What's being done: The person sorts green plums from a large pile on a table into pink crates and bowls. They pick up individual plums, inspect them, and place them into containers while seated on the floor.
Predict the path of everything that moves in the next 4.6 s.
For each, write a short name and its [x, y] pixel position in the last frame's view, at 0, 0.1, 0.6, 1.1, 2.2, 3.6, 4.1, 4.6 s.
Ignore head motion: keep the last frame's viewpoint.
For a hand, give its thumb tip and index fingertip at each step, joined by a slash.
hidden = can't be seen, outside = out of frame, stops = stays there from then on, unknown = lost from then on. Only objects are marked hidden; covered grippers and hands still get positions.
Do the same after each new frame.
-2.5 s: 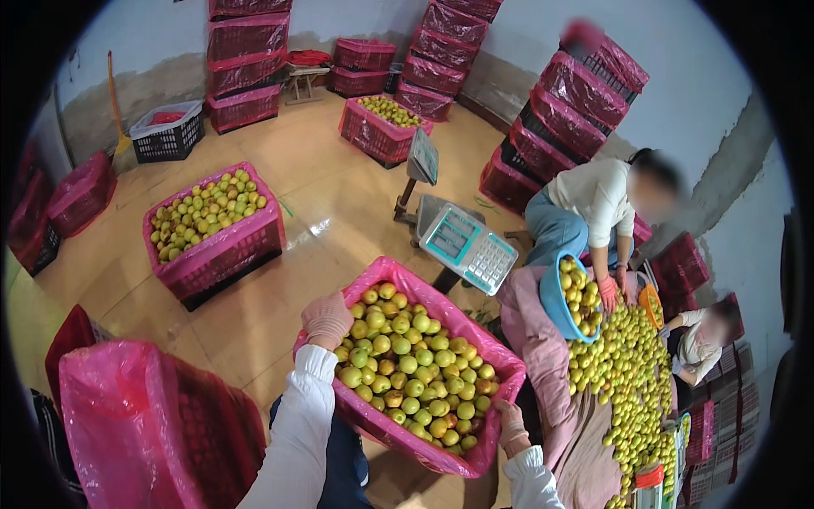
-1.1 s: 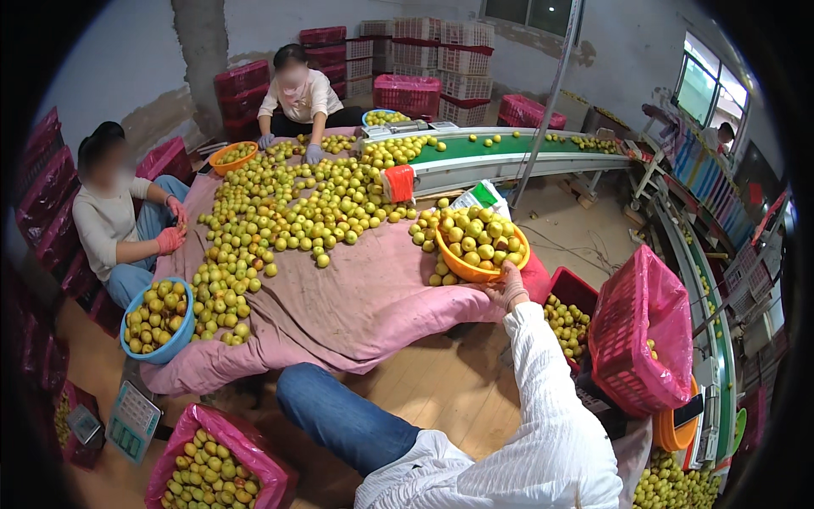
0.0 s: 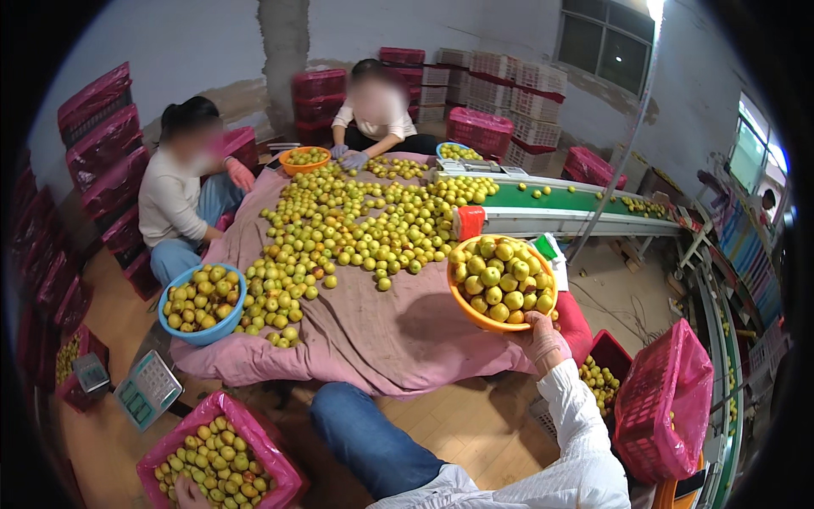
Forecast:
orange plastic basket: [501, 285] [477, 284] [272, 393] outside outside outside outside outside
left hand: [187, 483]/[178, 473] [196, 476]/[186, 464] [169, 430]/[176, 403] outside/[179, 494] outside [171, 508]/[182, 499] outside outside
right hand: [526, 314]/[519, 310] [510, 314]/[500, 311] [326, 402]/[311, 369] outside/[259, 500] [238, 503]/outside [229, 493]/outside outside/[259, 508] outside

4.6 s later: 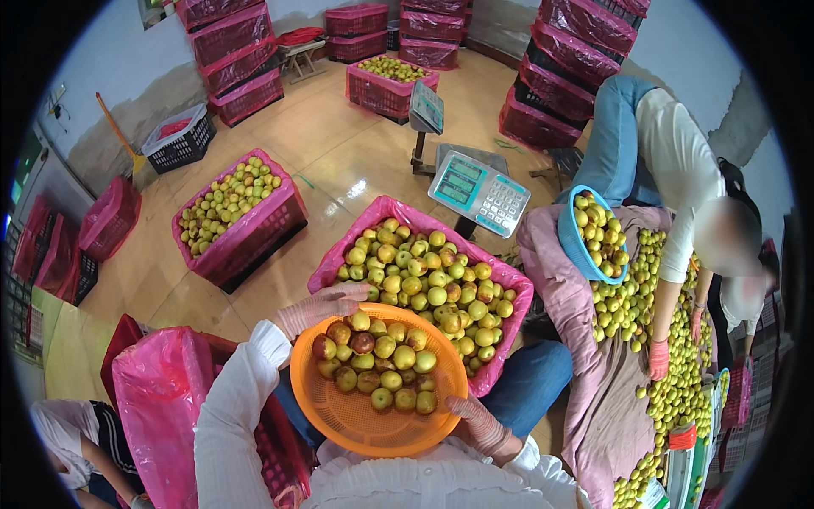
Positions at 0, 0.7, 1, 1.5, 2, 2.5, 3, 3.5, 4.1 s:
orange plastic basket: [379, 379] [365, 392] [374, 403] [404, 417] [647, 482] [639, 504] stops
left hand: [361, 305]/[367, 290] [325, 344]/[339, 332] [333, 358]/[350, 342] [363, 336]/[379, 331] [331, 289]/[348, 287] [370, 297]/[372, 291] [420, 275]/[421, 253] [408, 296]/[407, 279] [416, 328]/[424, 312]
right hand: [454, 400]/[433, 374] [444, 329]/[447, 305] [424, 383]/[424, 353] [458, 448]/[451, 410] outside/[625, 506] [642, 472]/[645, 470] [453, 318]/[465, 281] [436, 296]/[439, 273] [403, 201]/[404, 206]

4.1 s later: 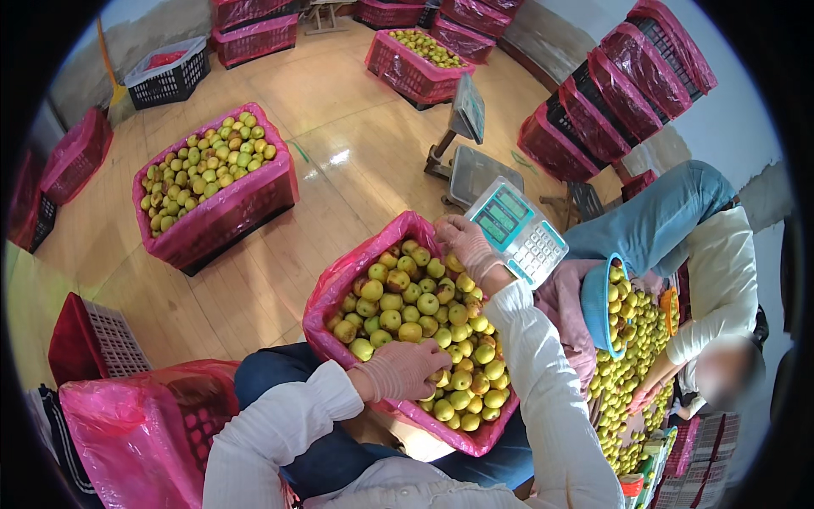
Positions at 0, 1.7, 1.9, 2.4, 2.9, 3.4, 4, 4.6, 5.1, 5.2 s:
green plum: hidden hidden hidden hidden hidden hidden [474, 383] [501, 390] hidden hidden
yellow-green plum with brown patch: hidden hidden hidden hidden hidden hidden [437, 397] [419, 379] [416, 414] [407, 444]
left hand: [430, 388]/[441, 368] [412, 405]/[421, 388] [370, 328]/[378, 306] [376, 289]/[363, 267] [415, 304]/[416, 285] [404, 293]/[405, 275] [470, 379]/[466, 365] [442, 353]/[442, 347] [437, 405]/[437, 399] [426, 438]/[424, 435]
right hand: [435, 224]/[431, 228] [421, 286]/[429, 259] [428, 282]/[438, 255] [458, 340]/[460, 320] [497, 338]/[502, 322] [453, 387]/[456, 367] [463, 404]/[468, 369] [491, 407]/[500, 379] [466, 428]/[471, 405] [478, 420]/[484, 398]

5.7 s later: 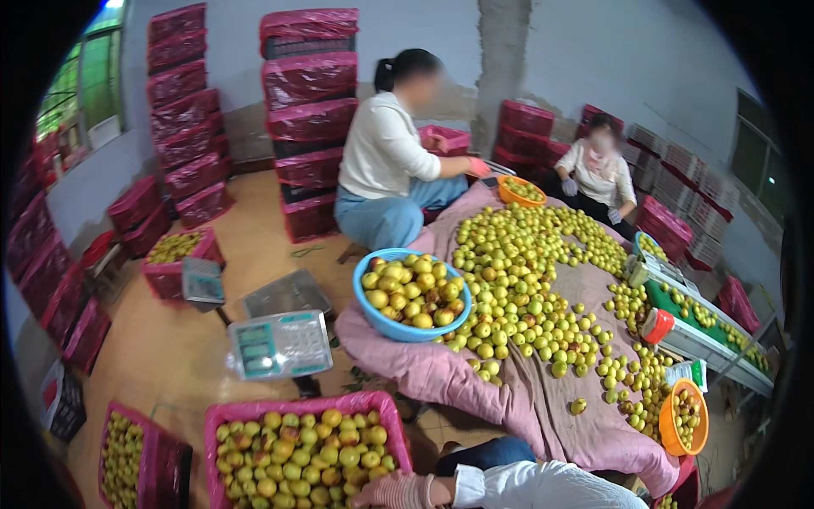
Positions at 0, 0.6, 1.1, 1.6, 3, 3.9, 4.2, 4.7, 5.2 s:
yellow-green plum with brown patch: hidden hidden outside [383, 419] [351, 401] hidden hidden hidden hidden
left hand: [402, 483]/[395, 480] [391, 441]/[379, 431] [376, 499]/[347, 482] outside [329, 457]/[331, 443] [259, 471]/[251, 459] [262, 480]/[258, 471] [298, 450]/[280, 438] [228, 486]/[215, 476]
right hand: outside/[353, 503] [367, 495]/[354, 484] outside [386, 437]/[373, 418] [353, 416]/[340, 394] [339, 450]/[322, 431] [333, 452]/[315, 440] [330, 442]/[321, 426] [360, 437]/[351, 421]

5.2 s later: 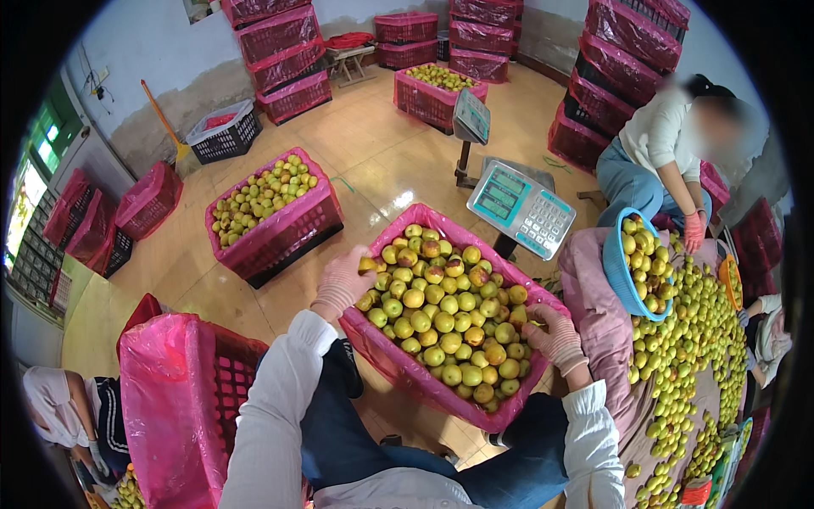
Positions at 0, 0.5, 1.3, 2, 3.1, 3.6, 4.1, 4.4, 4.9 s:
left hand: [373, 272]/[370, 257] [409, 304]/[421, 297] [374, 275]/[375, 262] [407, 306]/[407, 289] [399, 285]/[392, 280] [414, 290]/[418, 281] [413, 308]/[414, 286] [387, 330]/[387, 317] [419, 292]/[421, 279]
right hand: [524, 328]/[527, 311] [520, 329]/[522, 312] [525, 338]/[525, 321] [523, 339]/[523, 324] [518, 342]/[516, 325] stops

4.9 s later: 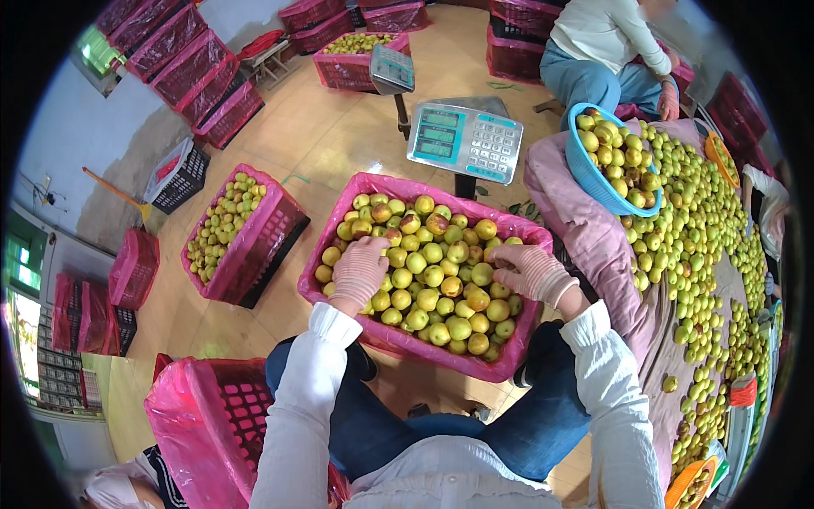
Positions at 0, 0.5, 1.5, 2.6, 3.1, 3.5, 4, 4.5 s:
red and yellow plum: hidden hidden hidden [482, 247] [599, 327] hidden hidden hidden
left hand: [386, 260]/[383, 247] [397, 269]/[393, 259] [414, 294]/[419, 272] [435, 294]/[437, 269] [442, 287]/[450, 271] [430, 282]/[439, 265] [403, 262]/[404, 239] [379, 249]/[378, 227]
right hand: [499, 278]/[494, 258] [506, 285]/[504, 267] [499, 287]/[496, 268] [482, 265]/[479, 237] [593, 347]/[598, 314] outside [672, 413]/[676, 397] [460, 232]/[453, 210]

